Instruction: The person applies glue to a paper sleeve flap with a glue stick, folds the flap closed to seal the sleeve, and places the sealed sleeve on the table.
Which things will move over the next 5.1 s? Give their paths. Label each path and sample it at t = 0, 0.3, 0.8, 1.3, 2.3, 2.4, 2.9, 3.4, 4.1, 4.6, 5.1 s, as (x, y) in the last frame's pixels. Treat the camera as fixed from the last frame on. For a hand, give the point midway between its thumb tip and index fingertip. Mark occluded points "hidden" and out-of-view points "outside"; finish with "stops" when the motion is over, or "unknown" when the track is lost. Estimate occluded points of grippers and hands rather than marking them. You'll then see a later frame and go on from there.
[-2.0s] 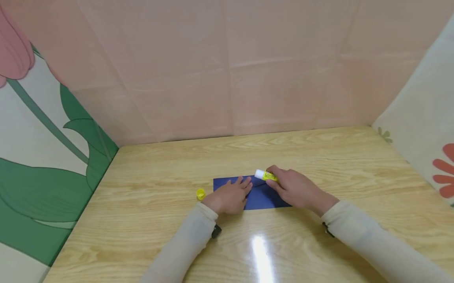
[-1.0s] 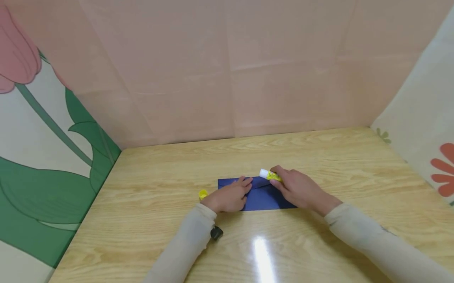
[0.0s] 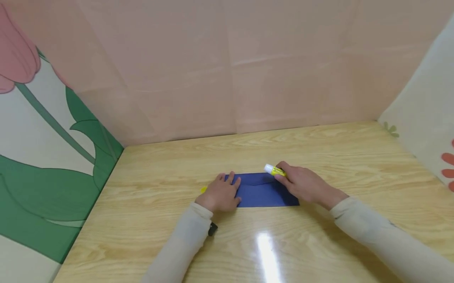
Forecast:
yellow and white glue stick: (276, 171) (276, 171) (277, 171) (277, 171) (283, 185) (284, 184) (281, 190) (280, 193) (281, 193) (286, 203) (287, 202)
blue paper envelope: (259, 189) (259, 190) (259, 190) (259, 190) (259, 189) (259, 190) (252, 190) stops
left hand: (249, 188) (246, 187) (239, 184) (253, 188) (272, 194) (272, 193) (270, 191) (270, 191) (280, 187) (282, 186) (275, 186)
right hand: (284, 175) (284, 174) (286, 175) (285, 175) (289, 187) (290, 189) (288, 194) (287, 195) (288, 197) (292, 206) (294, 206)

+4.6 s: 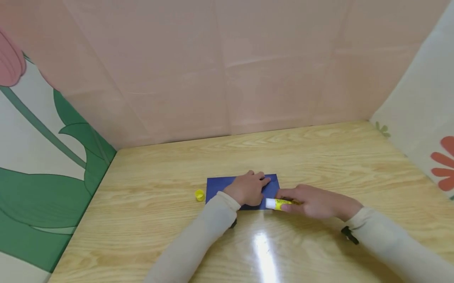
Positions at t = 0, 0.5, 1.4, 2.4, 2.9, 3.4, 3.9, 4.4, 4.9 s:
left hand: (276, 187) (269, 188) (265, 188) (261, 188) (263, 191) (261, 194) (260, 194) (258, 191) (253, 192)

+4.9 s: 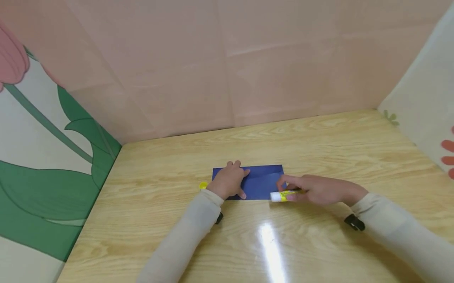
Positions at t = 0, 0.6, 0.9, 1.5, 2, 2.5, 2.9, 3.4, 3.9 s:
left hand: (257, 184) (243, 185) (248, 184) (248, 184) (254, 181) (258, 183) (268, 178) (273, 179) (253, 204)

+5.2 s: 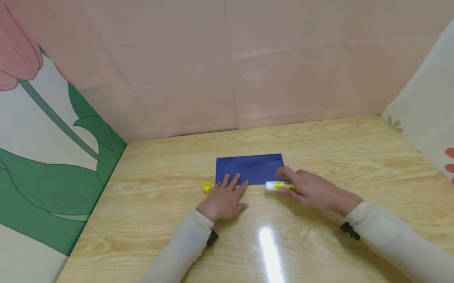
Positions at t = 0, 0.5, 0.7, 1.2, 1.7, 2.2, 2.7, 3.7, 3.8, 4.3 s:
yellow and white glue stick: (282, 186) (282, 182) (281, 182) (272, 186) (267, 189) (266, 191) (256, 185) (258, 183) stops
right hand: (286, 184) (288, 181) (288, 181) (278, 185) (275, 189) (273, 190) (278, 186) (280, 185) (278, 184) (275, 184)

